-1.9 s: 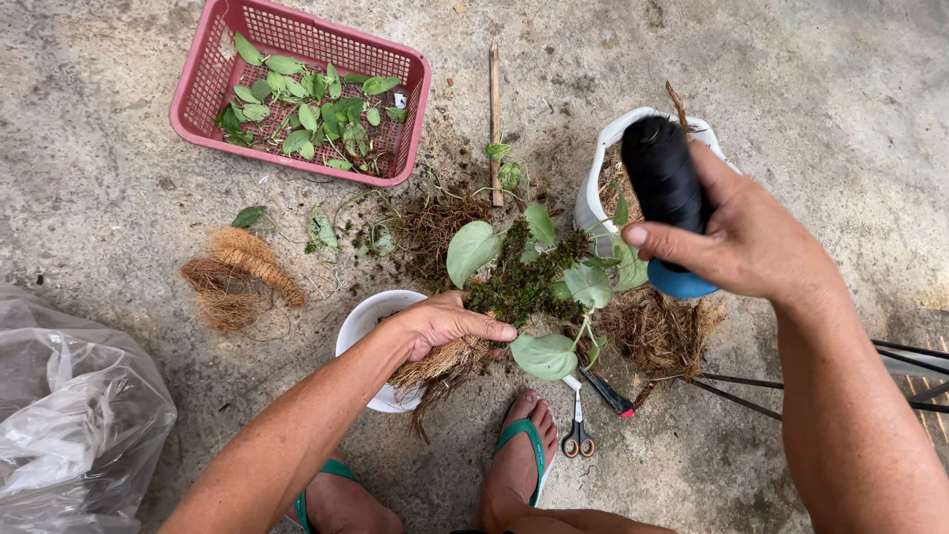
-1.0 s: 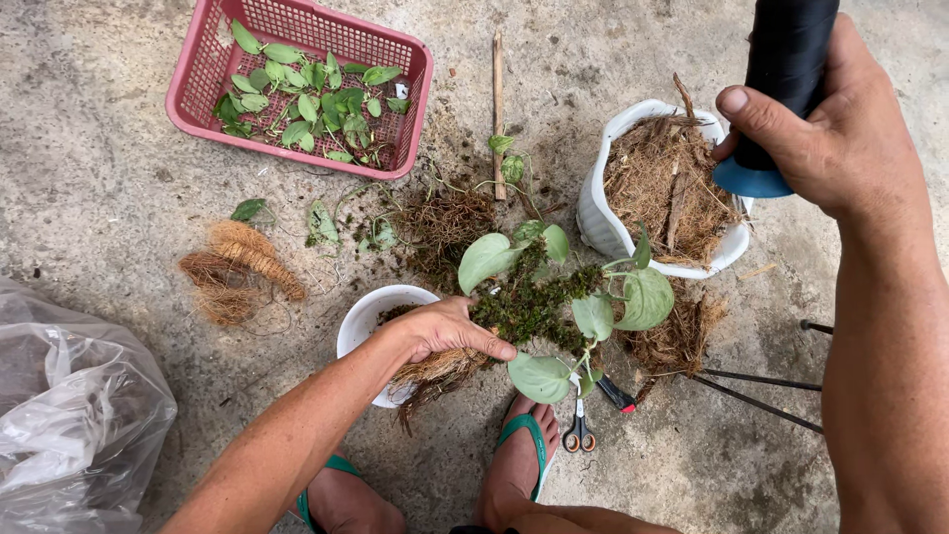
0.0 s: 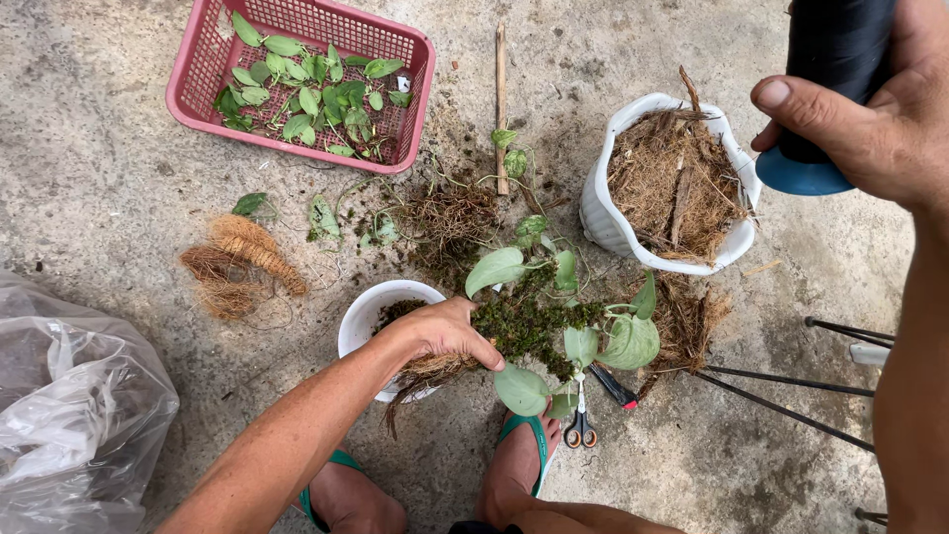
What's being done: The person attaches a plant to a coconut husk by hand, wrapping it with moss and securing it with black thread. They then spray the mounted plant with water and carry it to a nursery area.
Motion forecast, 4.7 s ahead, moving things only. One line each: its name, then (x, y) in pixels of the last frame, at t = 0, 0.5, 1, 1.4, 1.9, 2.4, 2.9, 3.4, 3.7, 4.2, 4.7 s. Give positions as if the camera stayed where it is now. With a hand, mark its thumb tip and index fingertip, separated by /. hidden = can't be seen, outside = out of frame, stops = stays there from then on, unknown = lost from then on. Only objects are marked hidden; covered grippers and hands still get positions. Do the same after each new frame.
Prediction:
moss-wrapped plant on coconut husk: (513, 326) (510, 327) (506, 340) (491, 382) (431, 223) (397, 195) (394, 179) (414, 202) (422, 207) (414, 202) (432, 220)
black thread spool with blue base: (830, 74) (895, 78) (675, 52) (436, 24) (637, 181) (632, 264) (547, 375) (646, 275) (654, 298) (668, 308) (585, 387)
left hand: (494, 367)/(466, 311) (490, 366)/(464, 306) (472, 378)/(457, 344) (446, 390)/(443, 353) (409, 297)/(440, 240) (397, 255)/(401, 204) (415, 216)/(374, 214) (429, 252)/(405, 230) (434, 257)/(405, 237) (421, 247)/(409, 243) (435, 276)/(416, 256)
right hand: (772, 89)/(810, 12) (823, 87)/(823, 82) unknown

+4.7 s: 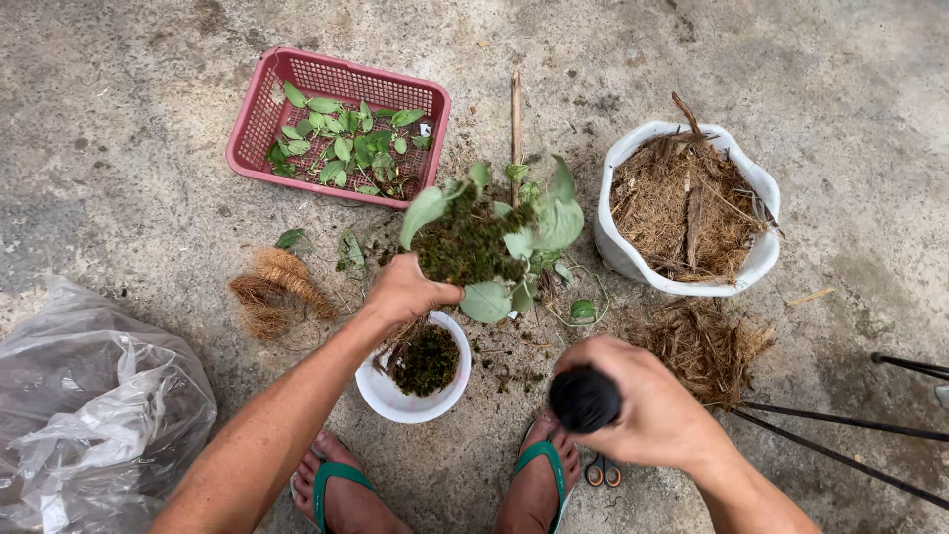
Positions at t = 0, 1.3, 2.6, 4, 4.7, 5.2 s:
moss-wrapped plant on coconut husk: (457, 249) (513, 328) (488, 280) (530, 353) (524, 355) (522, 344)
black thread spool with blue base: (584, 400) (573, 237) (533, 362) (565, 257) (560, 271) (564, 268)
left hand: (458, 299)/(445, 282) (479, 359)/(496, 289) (474, 335)/(451, 273) (498, 322)/(523, 311) (468, 343)/(508, 313) (478, 362)/(501, 276)
right hand: (563, 429)/(563, 384) (563, 277)/(554, 259) (512, 389)/(507, 368) (558, 285)/(547, 272) (556, 280)/(532, 270) (569, 277)/(545, 270)

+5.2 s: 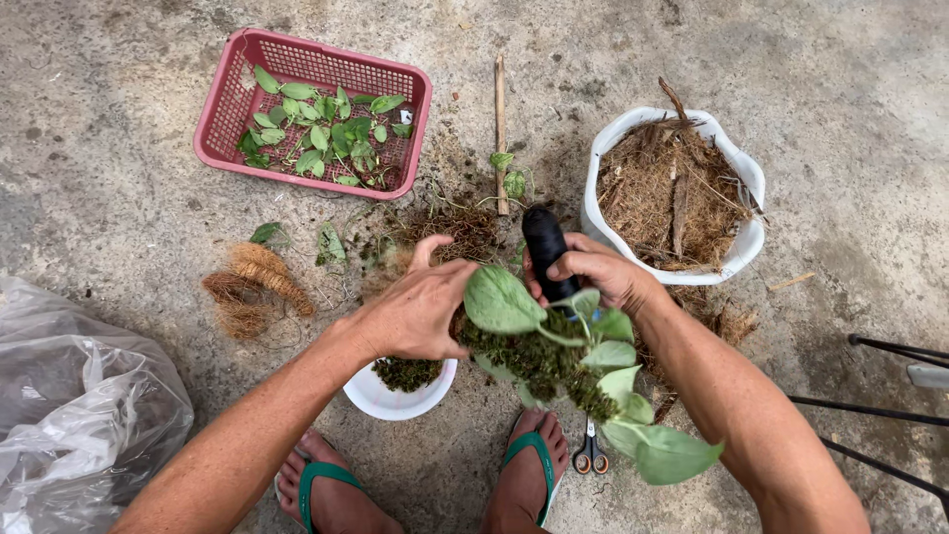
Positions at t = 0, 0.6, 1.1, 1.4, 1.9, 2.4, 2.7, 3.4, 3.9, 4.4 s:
moss-wrapped plant on coconut husk: (512, 344) (474, 249) (460, 249) (467, 245) (458, 220) (452, 215) (489, 261) (522, 341) (494, 223) (456, 226)
black thread spool with blue base: (553, 264) (536, 331) (524, 377) (521, 385) (509, 395) (503, 418) (477, 422) (568, 219) (537, 319) (556, 321)
left hand: (466, 364)/(489, 274) (476, 303)/(442, 257) (465, 305)/(452, 261) (460, 307)/(426, 246) (449, 282)/(414, 228) (443, 271)/(408, 224) (437, 283)/(443, 252) (473, 334)/(501, 288) (500, 308)/(479, 249) (463, 293)/(422, 250)
right hand: (559, 274)/(534, 266) (531, 329)/(518, 313) (502, 391)/(509, 369) (499, 394)/(500, 378) (489, 416)/(496, 392) (482, 439)/(492, 408) (480, 457)/(486, 405) (542, 238)/(530, 216) (550, 261)/(538, 262) (551, 293)/(538, 281)

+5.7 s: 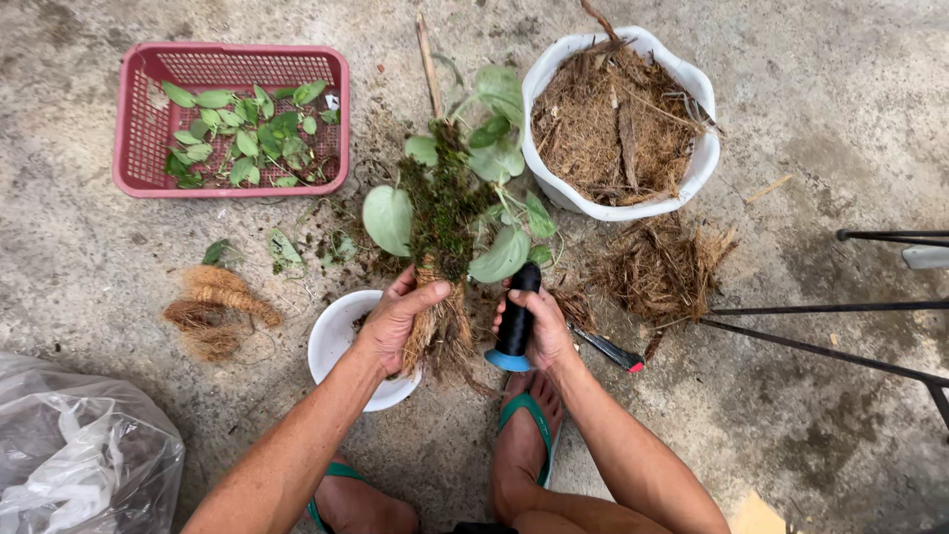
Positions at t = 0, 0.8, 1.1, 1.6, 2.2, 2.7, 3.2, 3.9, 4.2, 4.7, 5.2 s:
black and orange scissors: (559, 400) (559, 400) (559, 400) (570, 393) (582, 386) (585, 407) (494, 349) (489, 313) (492, 314) (511, 340) (603, 429)
left hand: (442, 292)/(434, 266) (436, 292)/(418, 263) (427, 289)/(410, 261) (433, 294)/(420, 267) (439, 290)/(433, 264) (436, 290)/(431, 264) (438, 293)/(432, 266) (434, 291)/(433, 266) (434, 292)/(432, 265) (435, 292)/(415, 265) (432, 291)/(414, 247)
right hand: (517, 296)/(510, 288) (526, 312)/(527, 293) (537, 306)/(533, 279) (525, 310)/(530, 284) (591, 397)/(598, 382) (589, 430)/(593, 402) (520, 341)/(484, 365) (508, 306)/(481, 327) (510, 309)/(486, 328) (511, 349)/(499, 348) (597, 417)/(599, 396)

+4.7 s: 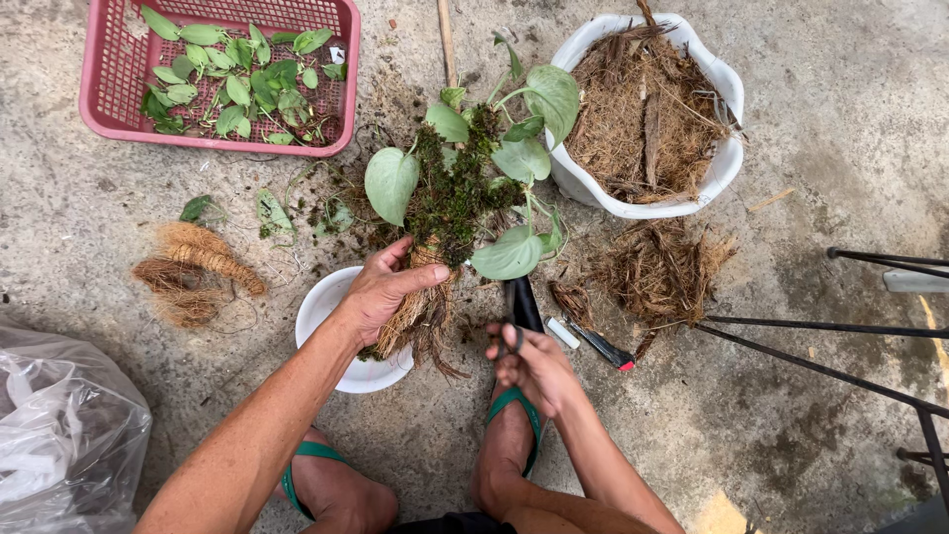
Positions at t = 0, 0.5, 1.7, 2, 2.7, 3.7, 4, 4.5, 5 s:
moss-wrapped plant on coconut husk: (443, 212) (467, 198) (484, 210) (494, 206) (502, 210) (479, 186) (473, 182) (481, 199) (460, 189)
black and orange scissors: (515, 329) (593, 420) stops
left hand: (440, 274)/(414, 240) (443, 276)/(418, 222) (464, 290)/(446, 233) (477, 278)/(450, 227) (497, 289)/(482, 238) (490, 273)/(440, 210) (486, 271)/(439, 206) (491, 285)/(442, 219) (477, 270)/(445, 217)
right hand: (510, 336)/(495, 333) (586, 407)/(589, 386) (510, 297)/(502, 301) (515, 306)/(521, 336) (528, 313)/(528, 347) (542, 296)/(535, 282) (548, 315)/(535, 298) (525, 326)/(515, 316) (507, 315)/(494, 308)

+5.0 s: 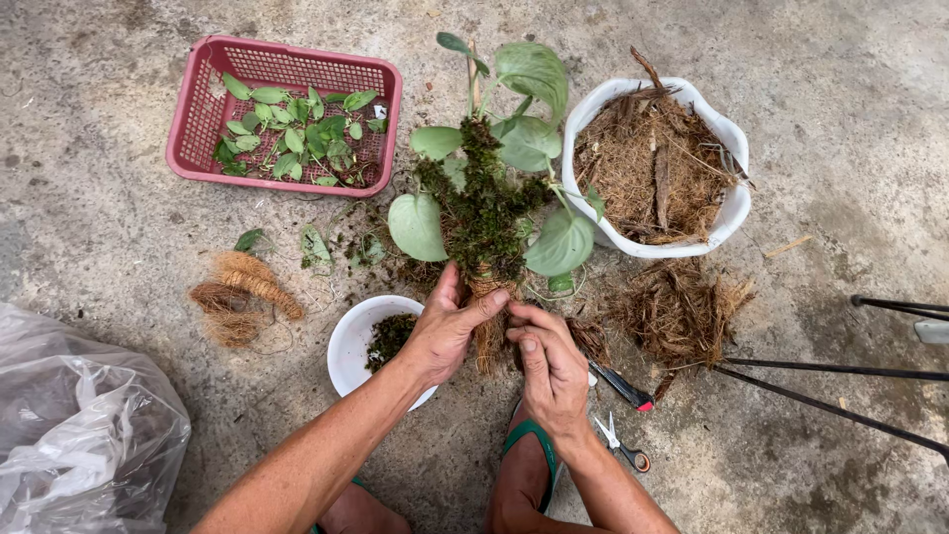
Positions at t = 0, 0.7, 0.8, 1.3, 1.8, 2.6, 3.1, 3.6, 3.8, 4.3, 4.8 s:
moss-wrapped plant on coconut husk: (486, 225) (379, 258) (370, 281) (378, 297) (381, 306) (381, 301) (385, 312) stops
left hand: (499, 296)/(473, 251) (397, 322)/(354, 285) (386, 341)/(357, 310) (395, 356)/(378, 339) (399, 358)/(371, 342) (411, 351)/(412, 336) (385, 362)/(375, 359) (402, 366)/(413, 369) (405, 372)/(411, 377) stops
right hand: (525, 337)/(514, 331) (421, 354)/(408, 348) (413, 366)/(399, 363) (416, 389)/(408, 385) (422, 386)/(414, 383) (428, 395)/(424, 389) (435, 390)/(433, 374) (432, 382)/(407, 369) (419, 360)/(404, 350) (417, 377)/(397, 328) (410, 372)/(396, 352)

